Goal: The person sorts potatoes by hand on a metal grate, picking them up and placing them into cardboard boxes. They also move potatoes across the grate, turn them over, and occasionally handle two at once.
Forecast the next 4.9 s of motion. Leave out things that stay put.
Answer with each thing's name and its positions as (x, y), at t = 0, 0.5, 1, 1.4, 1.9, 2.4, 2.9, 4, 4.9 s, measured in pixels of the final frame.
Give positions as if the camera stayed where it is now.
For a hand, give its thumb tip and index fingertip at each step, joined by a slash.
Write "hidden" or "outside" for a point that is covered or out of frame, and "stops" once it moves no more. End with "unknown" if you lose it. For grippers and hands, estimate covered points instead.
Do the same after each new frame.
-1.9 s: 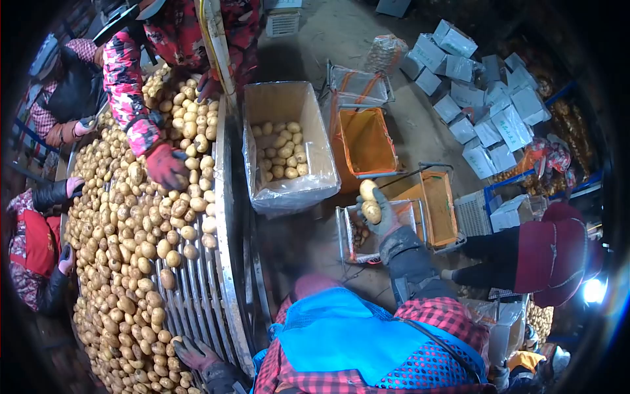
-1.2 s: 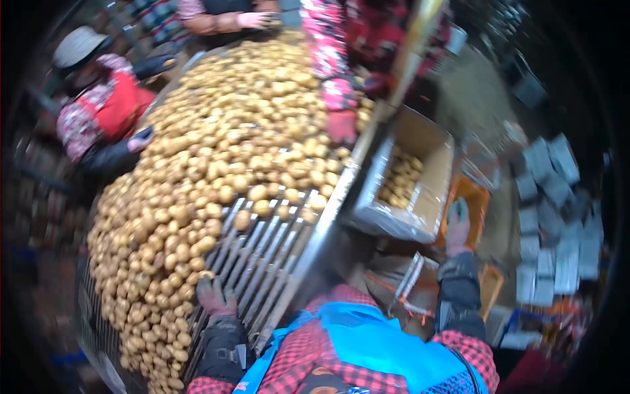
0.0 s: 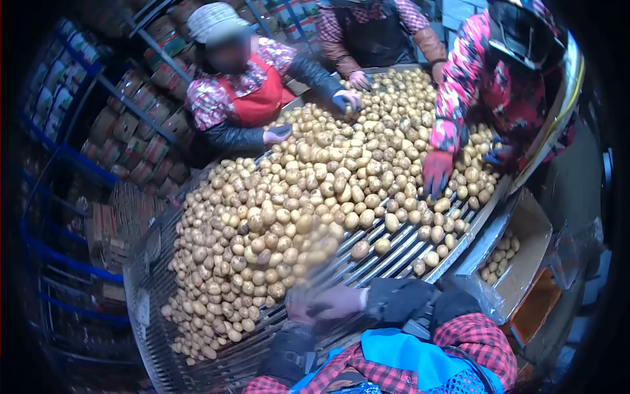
right hand: (319, 319)/(308, 308) (381, 288)/(383, 283) (398, 244)/(402, 235) (369, 219)/(356, 214) (364, 162)/(361, 153) (353, 230)/(346, 207) (321, 217)/(318, 200) (421, 206)/(422, 192) (423, 239)/(415, 224)

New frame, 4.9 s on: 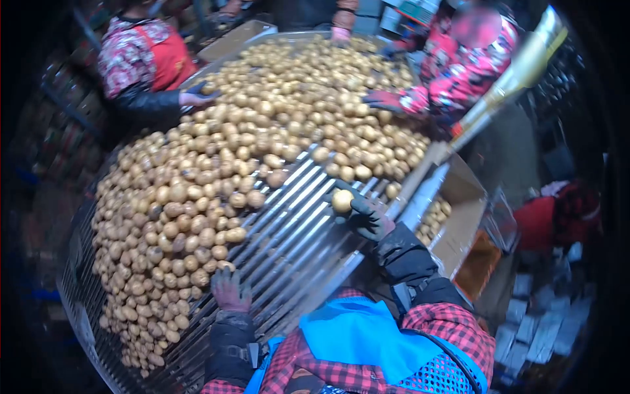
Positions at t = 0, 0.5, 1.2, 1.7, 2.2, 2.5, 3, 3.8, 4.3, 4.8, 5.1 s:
large oval potato: hidden hidden (266, 140) (316, 166) (404, 264) (434, 284) (470, 300) (465, 281) (467, 283) (493, 326) hidden
left hand: (247, 286)/(237, 273) (247, 286)/(237, 272) (247, 287)/(237, 272) (249, 287)/(238, 273) (245, 282)/(235, 268) (242, 279)/(234, 266) (241, 279)/(231, 266) (242, 282)/(234, 270) (270, 263)/(259, 247) (299, 254)/(292, 235) (305, 258)/(295, 240)
right hand: (353, 206)/(342, 190) (414, 230)/(410, 219) (273, 145)/(274, 131) (318, 166)/(312, 141) (417, 268)/(403, 246) (426, 292)/(440, 269) (467, 298)/(475, 294) (459, 279)/(471, 277) (465, 284)/(473, 278) (487, 322)/(499, 324) (486, 316)/(495, 320)

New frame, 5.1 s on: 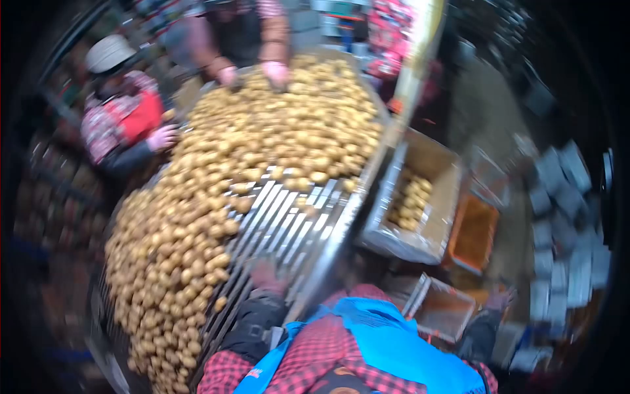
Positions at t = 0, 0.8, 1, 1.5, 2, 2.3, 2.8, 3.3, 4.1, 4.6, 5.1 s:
pair of potatoes: hidden hidden hidden hidden hidden hidden hidden hidden hidden (172, 181) (242, 172)
left hand: (284, 269)/(272, 254) (258, 266)/(243, 252) (256, 264)/(243, 252) (256, 262)/(242, 251) (256, 264)/(243, 252) (258, 265)/(245, 254) (252, 264)/(240, 251) (253, 264)/(240, 252) (252, 263)/(240, 251) (194, 328)/(184, 319) (257, 264)/(243, 253)
right hand: (497, 280)/(509, 281) (285, 148)/(289, 133) (241, 186)/(229, 169) (212, 157)/(214, 143) (249, 223)/(238, 213) (217, 218)/(219, 214) (213, 176)/(203, 162) (199, 180)/(195, 164) (185, 170)/(184, 174) (176, 190)/(173, 185) (251, 153)/(232, 165)

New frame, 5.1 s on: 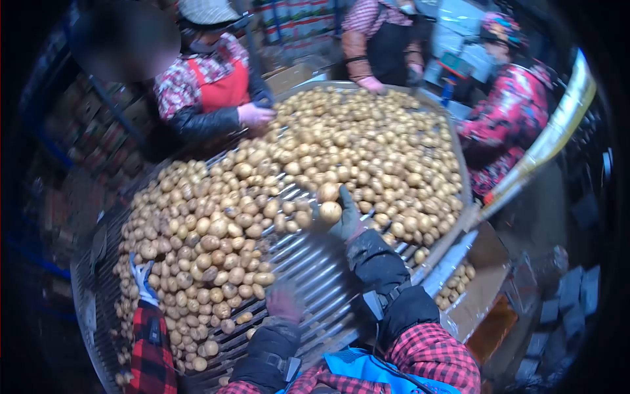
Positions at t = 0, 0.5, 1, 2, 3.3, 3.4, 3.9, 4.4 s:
pair of potatoes: (330, 203) (431, 315) (444, 344) (477, 347) hidden hidden hidden hidden
left hand: (301, 295)/(292, 280) (299, 294)/(290, 278) (296, 290)/(289, 275) (296, 292)/(288, 276) (298, 296)/(292, 280) (298, 296)/(292, 281) (301, 298)/(292, 282) (187, 300)/(168, 301)
right hand: (347, 188)/(322, 191) (450, 301)/(425, 297) (465, 326)/(432, 320) (492, 343)/(485, 333) (467, 272)/(469, 266) (457, 264)/(466, 253) (397, 205)/(396, 189) (416, 259)/(414, 249)

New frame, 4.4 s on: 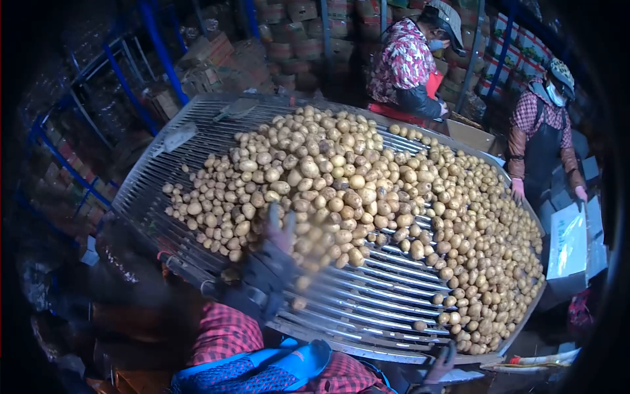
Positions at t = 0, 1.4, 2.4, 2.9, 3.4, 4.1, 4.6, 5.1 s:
left hand: (296, 215)/(277, 200) (253, 206)/(247, 199) (258, 225)/(254, 212) (246, 276)/(231, 248) (316, 272)/(307, 241) (337, 319)/(340, 295) (373, 281)/(381, 259) (378, 230)/(381, 208)
right hand: (446, 348)/(451, 341) (430, 343)/(434, 340) (432, 341)/(431, 338) (430, 341)/(431, 339) (425, 341)/(429, 338) (317, 331)/(319, 313) (404, 312)/(415, 303) (404, 328)/(407, 318)

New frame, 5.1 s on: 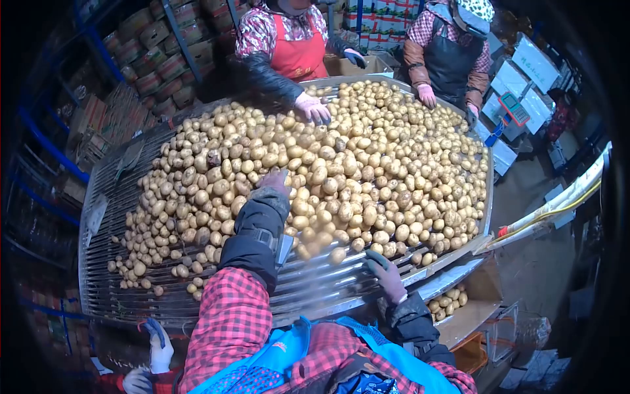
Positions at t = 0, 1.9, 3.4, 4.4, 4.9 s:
oval potato: hidden hidden (411, 224) (465, 289) hidden
left hand: (292, 192)/(285, 171) (335, 254)/(331, 233) (322, 254)/(311, 230) stops
right hand: (369, 263)/(367, 252) (460, 290)/(446, 275) (428, 221)/(409, 207) (458, 290)/(465, 283) (352, 243)/(351, 220)

